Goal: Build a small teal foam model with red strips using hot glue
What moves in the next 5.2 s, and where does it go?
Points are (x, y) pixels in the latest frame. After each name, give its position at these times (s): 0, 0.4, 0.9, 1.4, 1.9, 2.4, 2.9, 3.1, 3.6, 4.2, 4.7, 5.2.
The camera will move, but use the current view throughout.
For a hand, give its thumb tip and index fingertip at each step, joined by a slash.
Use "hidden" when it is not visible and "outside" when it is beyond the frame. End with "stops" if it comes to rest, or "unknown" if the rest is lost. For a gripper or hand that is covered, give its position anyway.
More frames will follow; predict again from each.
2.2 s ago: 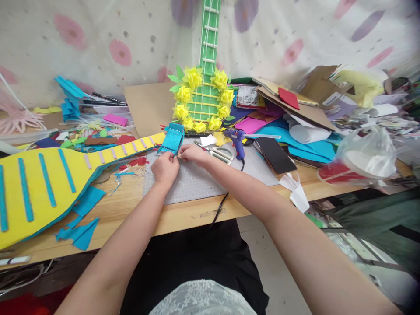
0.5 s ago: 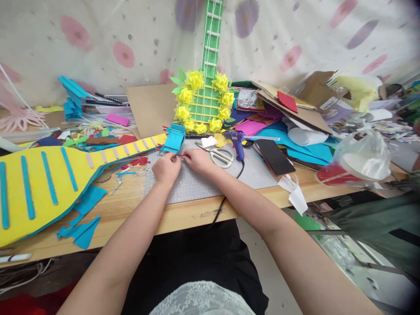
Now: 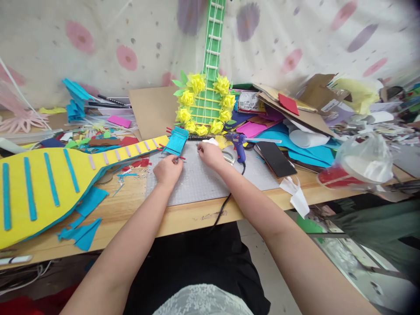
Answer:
left hand: (179, 159)/(178, 158) (180, 157)/(178, 162) (141, 144)/(142, 148) (151, 146)/(151, 150) (153, 147)/(152, 150) (146, 144)/(150, 151) (181, 159)/(177, 157) (183, 161)/(180, 160) (181, 162)/(180, 160) (179, 160)/(178, 161) stops
right hand: (199, 151)/(197, 151) (206, 147)/(204, 147) (203, 150)/(203, 150) (204, 151)/(205, 146) (205, 151)/(205, 152) (200, 156)/(198, 154) (194, 158)/(191, 159) (191, 158)/(190, 160) (189, 159)/(188, 161) (187, 159)/(184, 160) stops

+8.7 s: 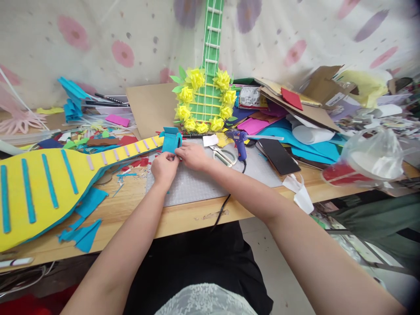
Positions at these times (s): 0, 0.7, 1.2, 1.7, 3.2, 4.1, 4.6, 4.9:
teal foam model with red pegs: (171, 141) (174, 143) (176, 144) (176, 146) (176, 146) (200, 121) (177, 147) (170, 150)
yellow foam lute with teal stripes: (51, 184) (51, 184) (51, 184) (51, 184) (38, 172) (37, 183) (39, 192) (39, 192)
left hand: (176, 157)/(175, 157) (176, 158)/(175, 158) (173, 156)/(175, 158) (143, 142)/(143, 142) (143, 144)/(136, 126) (153, 165)/(155, 146) (170, 142)/(168, 132) (174, 140)/(173, 131)
right hand: (181, 156)/(177, 158) (186, 158)/(187, 161) (184, 156)/(186, 160) (201, 152)/(198, 151) (201, 150)/(199, 148) (206, 120)/(209, 118) (182, 143)/(185, 140) (182, 148)/(180, 138)

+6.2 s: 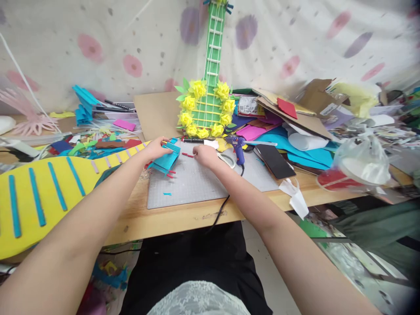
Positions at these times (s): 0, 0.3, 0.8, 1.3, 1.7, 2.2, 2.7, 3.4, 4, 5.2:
teal foam model with red pegs: (167, 158) (167, 158) (169, 155) (171, 153) stops
small red strip: (187, 155) (189, 146) (194, 147) hidden hidden hidden hidden hidden hidden hidden
left hand: (173, 152)/(170, 142) (166, 152)/(166, 138) (169, 158)/(168, 154) (176, 161)/(175, 159) (176, 161)/(175, 159) (176, 161)/(175, 158) (177, 157)/(176, 157) stops
right hand: (197, 155)/(193, 155) (197, 151)/(192, 151) (192, 146)/(190, 146) (187, 155)/(181, 155) (183, 161)/(180, 161) stops

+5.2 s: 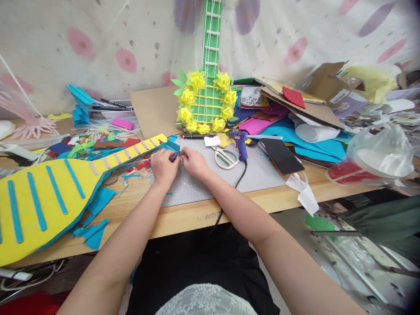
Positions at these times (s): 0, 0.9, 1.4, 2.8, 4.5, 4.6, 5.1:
teal foam model with red pegs: (172, 150) (172, 150) (172, 149) (174, 152) (174, 150) (175, 151) (181, 153)
left hand: (176, 155)/(175, 158) (176, 157)/(175, 155) (177, 155)/(176, 156) (174, 161)/(168, 147) unknown
right hand: (182, 156)/(180, 157) (183, 156)/(180, 157) (183, 156)/(180, 157) (192, 149)/(191, 151) (187, 156)/(192, 158) (190, 151)/(193, 154) (186, 146)/(188, 150)

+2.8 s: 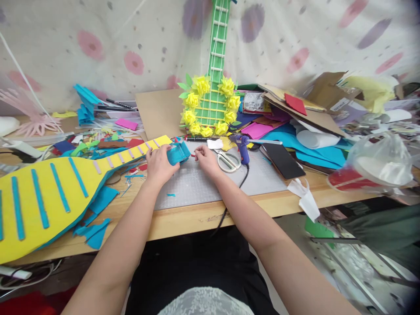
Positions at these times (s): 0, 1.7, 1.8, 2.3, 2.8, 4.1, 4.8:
teal foam model with red pegs: (177, 153) (178, 151) (179, 152) (184, 154) (184, 156) (180, 148) (176, 145)
right hand: (196, 151)/(195, 153) (191, 158)/(195, 160) (193, 153)/(197, 156) (190, 148)/(191, 152) (191, 150)/(192, 152) (197, 155)/(194, 156) (191, 159)/(190, 160)

